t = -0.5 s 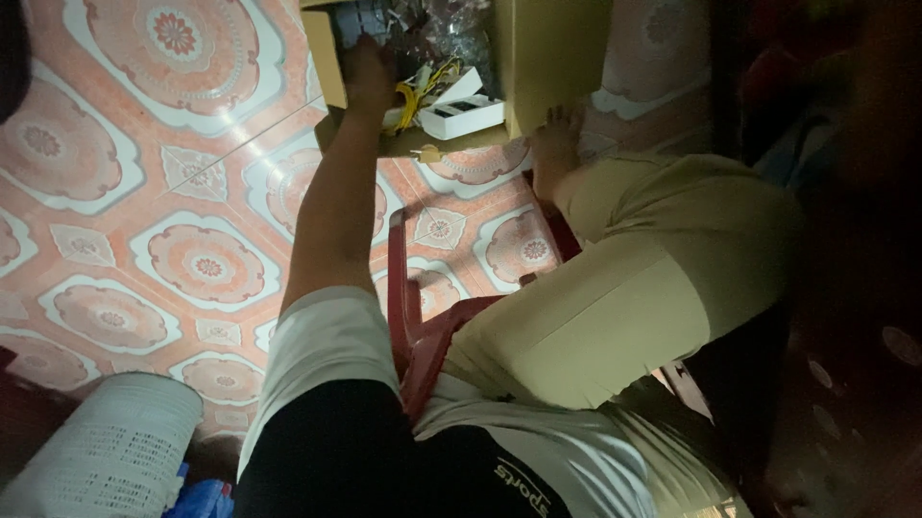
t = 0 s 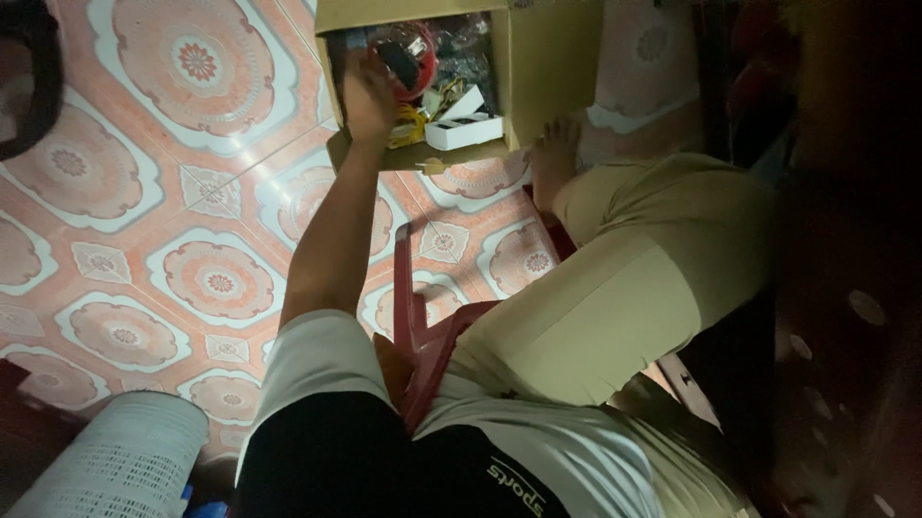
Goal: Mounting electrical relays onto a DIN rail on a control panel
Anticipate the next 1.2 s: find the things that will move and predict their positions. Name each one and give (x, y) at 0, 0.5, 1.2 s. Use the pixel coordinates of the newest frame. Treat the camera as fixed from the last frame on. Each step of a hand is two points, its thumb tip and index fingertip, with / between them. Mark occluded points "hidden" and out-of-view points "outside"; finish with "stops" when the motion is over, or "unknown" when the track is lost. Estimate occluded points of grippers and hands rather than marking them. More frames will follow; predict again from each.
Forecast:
small red round container of metal parts: (402, 60) (510, 160) outside
left hand: (377, 66)/(383, 64) (460, 178)/(470, 152) outside

